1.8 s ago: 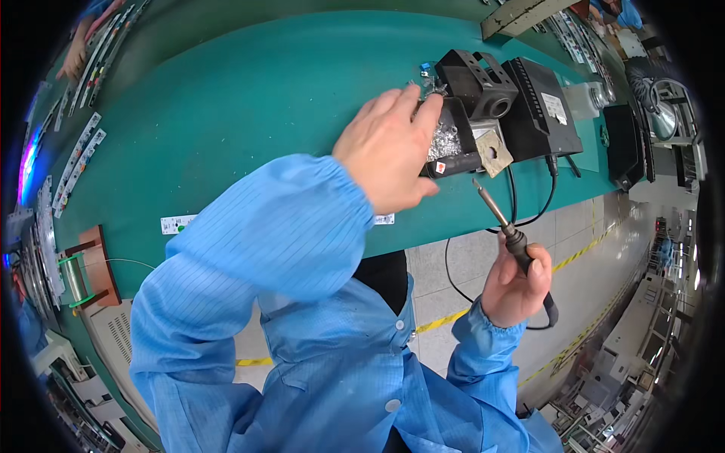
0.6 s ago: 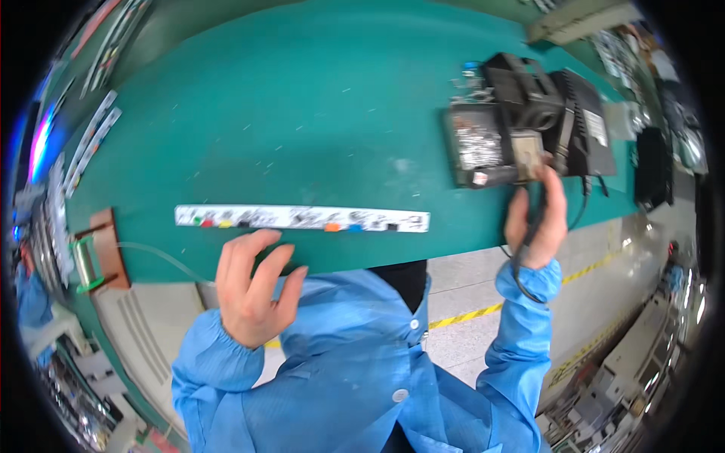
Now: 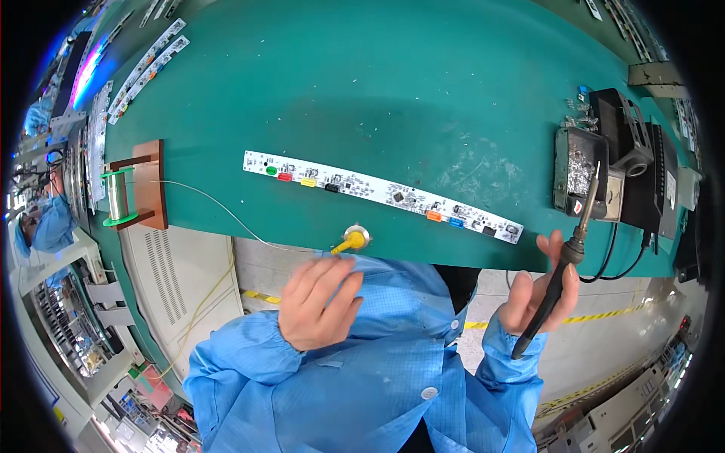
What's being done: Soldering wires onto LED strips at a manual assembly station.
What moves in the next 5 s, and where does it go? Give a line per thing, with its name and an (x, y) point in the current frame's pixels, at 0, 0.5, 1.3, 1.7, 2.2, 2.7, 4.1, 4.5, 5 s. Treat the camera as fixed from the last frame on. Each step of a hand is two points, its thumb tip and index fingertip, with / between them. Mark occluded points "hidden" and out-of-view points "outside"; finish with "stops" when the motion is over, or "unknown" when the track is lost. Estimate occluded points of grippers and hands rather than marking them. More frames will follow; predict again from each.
soldering iron: (571, 254) (571, 259) (560, 255) (554, 240) (555, 236) (556, 238) (578, 247) (581, 252) (584, 235)
solder wire: (244, 226) (232, 246) (268, 226) (263, 234) (261, 235) (259, 236) (269, 237) stops
white LED circuit strip: (387, 193) (387, 193) (387, 193) (387, 193) (387, 193) (387, 193) (392, 173) (397, 174) (388, 174)
left hand: (351, 294)/(356, 287) (334, 282)/(337, 271) (443, 258)/(450, 253) (451, 242)/(447, 242) (453, 238)/(448, 241) (454, 243)/(448, 243) (273, 165)/(265, 141) (280, 165)/(271, 142) (239, 155)/(251, 138)
right hand: (523, 274)/(572, 265) (529, 297)/(574, 269) (583, 270)/(577, 252) (575, 260)/(569, 236) (576, 245)/(567, 225) (576, 249)/(568, 229) (569, 266)/(582, 250) (564, 269)/(582, 251) (566, 262)/(585, 241)

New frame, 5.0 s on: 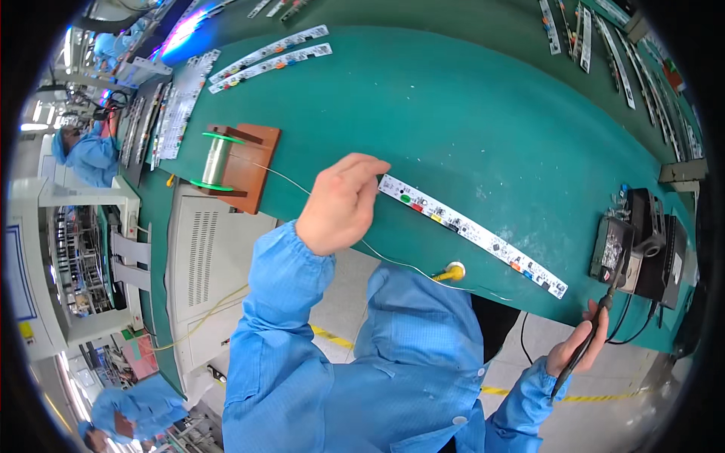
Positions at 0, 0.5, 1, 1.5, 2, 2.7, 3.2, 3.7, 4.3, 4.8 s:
soldering iron: (605, 304) (586, 288) (609, 295) (600, 290) (591, 295) (592, 293) (577, 298) (595, 305) (594, 290) (592, 292)
white LED circuit strip: (476, 233) (476, 239) (494, 256) (493, 256) (502, 257) (501, 258) (507, 262) (396, 44) outside outside
left hand: (371, 180)/(385, 170) (383, 195)/(391, 183) (386, 234)/(390, 218) (376, 228)/(384, 209) (368, 219)/(376, 199) (363, 221)/(372, 203) (321, 181)/(323, 176) (253, 84)/(263, 80) (454, 5)/(435, 8) (483, 19)/(463, 9)
right hand: (589, 324)/(605, 309) (560, 307)/(585, 290) (580, 305)/(606, 301) (564, 306)/(601, 299) (555, 306)/(592, 304) (556, 307)/(593, 302) (563, 293)/(585, 281) (569, 309)/(598, 300) (567, 310)/(595, 301) (565, 312)/(592, 301)

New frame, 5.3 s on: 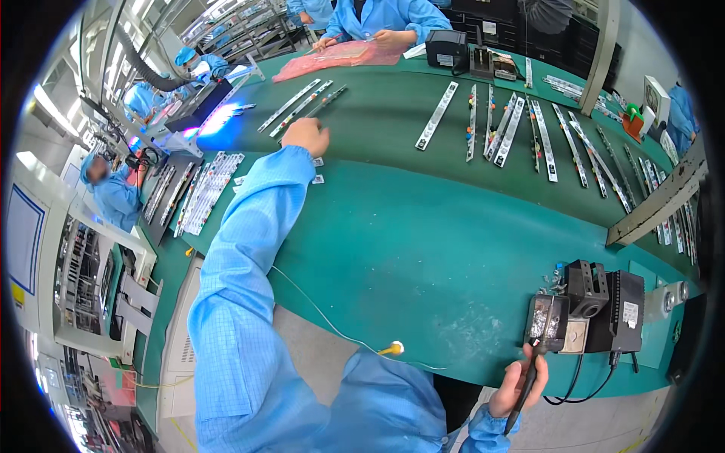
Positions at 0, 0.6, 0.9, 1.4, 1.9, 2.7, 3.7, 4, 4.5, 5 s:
white LED circuit strip: (437, 116) (440, 109) (401, 99) (375, 110) stops
white LED circuit strip: (510, 131) (510, 131) (510, 131) (510, 131) (488, 119) (445, 223) (462, 194) (460, 215) (453, 172) (457, 198)
white LED circuit strip: (501, 127) (501, 127) (501, 127) (501, 127) (490, 124) (449, 233) (460, 242) stops
white LED circuit strip: (489, 120) (489, 120) (489, 120) (485, 109) (490, 127) (446, 245) (456, 252) stops
white LED circuit strip: (471, 122) (471, 122) (471, 122) (476, 107) (492, 130) (456, 256) (461, 265) stops
left hand: (328, 131)/(321, 130) (427, 142)/(420, 137) (398, 130)/(387, 122) (500, 145)/(482, 125) (463, 145)/(455, 129) (425, 218)/(423, 212) (447, 181)/(456, 174) (466, 187)/(478, 184) (466, 154)/(467, 133) (452, 195)/(467, 195)
right hand: (515, 368)/(540, 355) (510, 371)/(535, 361) (508, 374)/(532, 362) (498, 375)/(521, 368) (502, 374)/(525, 365) (515, 363)/(538, 351) (524, 356)/(545, 346) (522, 354)/(543, 347) (522, 359)/(543, 354) (509, 369)/(534, 358)

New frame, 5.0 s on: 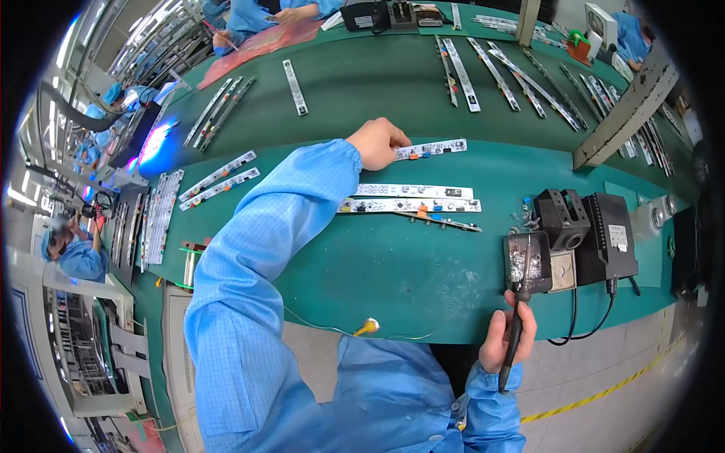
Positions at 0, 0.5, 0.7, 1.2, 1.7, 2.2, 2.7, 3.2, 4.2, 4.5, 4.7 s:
white LED circuit strip: (402, 190) (402, 190) (399, 191) (397, 168) stops
white LED circuit strip: (402, 205) (402, 205) (402, 205) (402, 205) (400, 209) (393, 189) (390, 180) (391, 186) (395, 177) stops
white LED circuit strip: (417, 217) (417, 217) (417, 217) (417, 217) (417, 217) (417, 217) (417, 217) (417, 217) (398, 208) (396, 184) (401, 182)
left hand: (391, 151)/(407, 147) (378, 194)/(378, 182) (376, 188)/(376, 181) (379, 167)/(379, 164) (371, 218)/(373, 204) (372, 190)/(372, 182) (369, 178)/(366, 171) (367, 188)/(366, 180) (379, 210)/(376, 206) (380, 186)/(376, 182) (381, 186)/(379, 180)

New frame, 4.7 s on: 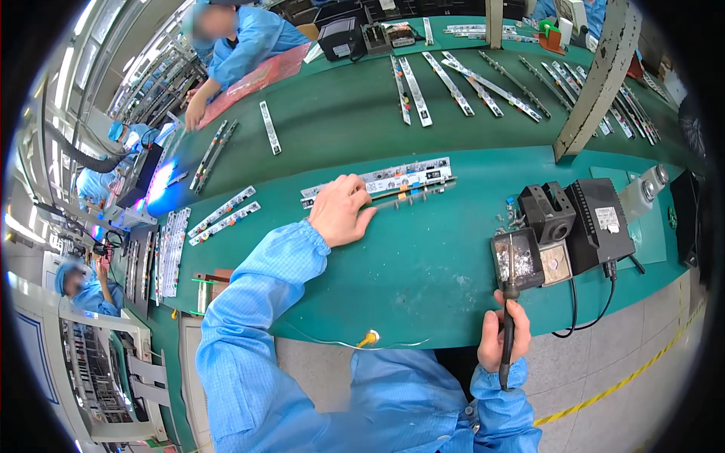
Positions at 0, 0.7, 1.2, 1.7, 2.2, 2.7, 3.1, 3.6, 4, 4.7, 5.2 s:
soldering iron: (510, 293) (509, 304) (502, 302) (517, 293) (517, 292) (514, 297) (513, 296) (509, 303) (505, 302) (504, 304) (498, 317)
pair of white LED circuit strips: (410, 91) (406, 74) (375, 75) (400, 234) (403, 226) (416, 228) (406, 216) (420, 221) (456, 200) stops
bunch of three white LED circuit strips: (475, 84) (475, 84) (475, 84) (475, 84) (475, 84) (475, 84) (475, 84) (475, 84) (475, 84) (469, 79) (428, 85)
left hand: (368, 208)/(366, 203) (423, 103)/(402, 97) (376, 108)/(368, 107) (357, 267)/(354, 262) (360, 245)/(362, 236) (369, 252)/(366, 245) (356, 231)/(357, 226) (366, 245)/(366, 229) (441, 87)/(430, 90) (448, 59)/(427, 58) (413, 88)/(400, 91)
right hand: (493, 315)/(511, 299) (482, 322)/(499, 310) (482, 324)/(503, 308) (495, 316)/(518, 298) (495, 314)/(515, 300) (492, 318)/(514, 303) (490, 317)/(512, 302) (487, 325)/(510, 310) (480, 325)/(510, 304) (486, 321)/(504, 312) (475, 331)/(487, 321)

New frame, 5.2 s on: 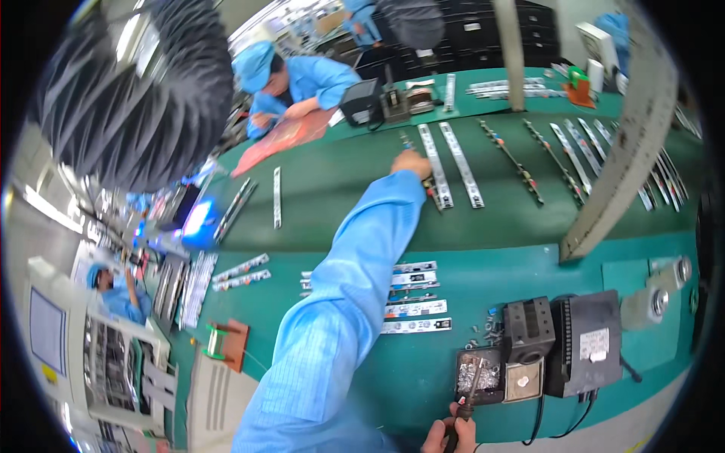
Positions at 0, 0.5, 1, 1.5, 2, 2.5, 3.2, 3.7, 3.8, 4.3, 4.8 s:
soldering iron: (463, 412) (463, 412) (457, 416) (461, 416) (490, 402) (495, 399) (490, 405) (497, 396) (495, 397) (490, 397) (494, 404)
bunch of three white LED circuit strips: (435, 166) (438, 168) (453, 165) (454, 164) (286, 213) (238, 282) (248, 283) (254, 284) stops
left hand: (429, 161)/(417, 163) (438, 163)/(430, 158) (451, 157)/(437, 157) (455, 158)/(444, 157) (282, 228)/(284, 210) (230, 294)/(230, 286) (234, 291)/(235, 284) (238, 296)/(236, 294) (236, 296)/(235, 294) (234, 288)/(235, 283) (227, 270)/(229, 268)
right hand: (437, 421)/(451, 414) (434, 424)/(451, 417) (425, 426)/(446, 424) (431, 425)/(449, 425) (468, 415)/(492, 404) (477, 407)/(500, 396) (475, 409)/(499, 398) (477, 406)/(498, 397) (476, 407)/(498, 398) (472, 410)/(493, 399) (475, 413)/(495, 404)

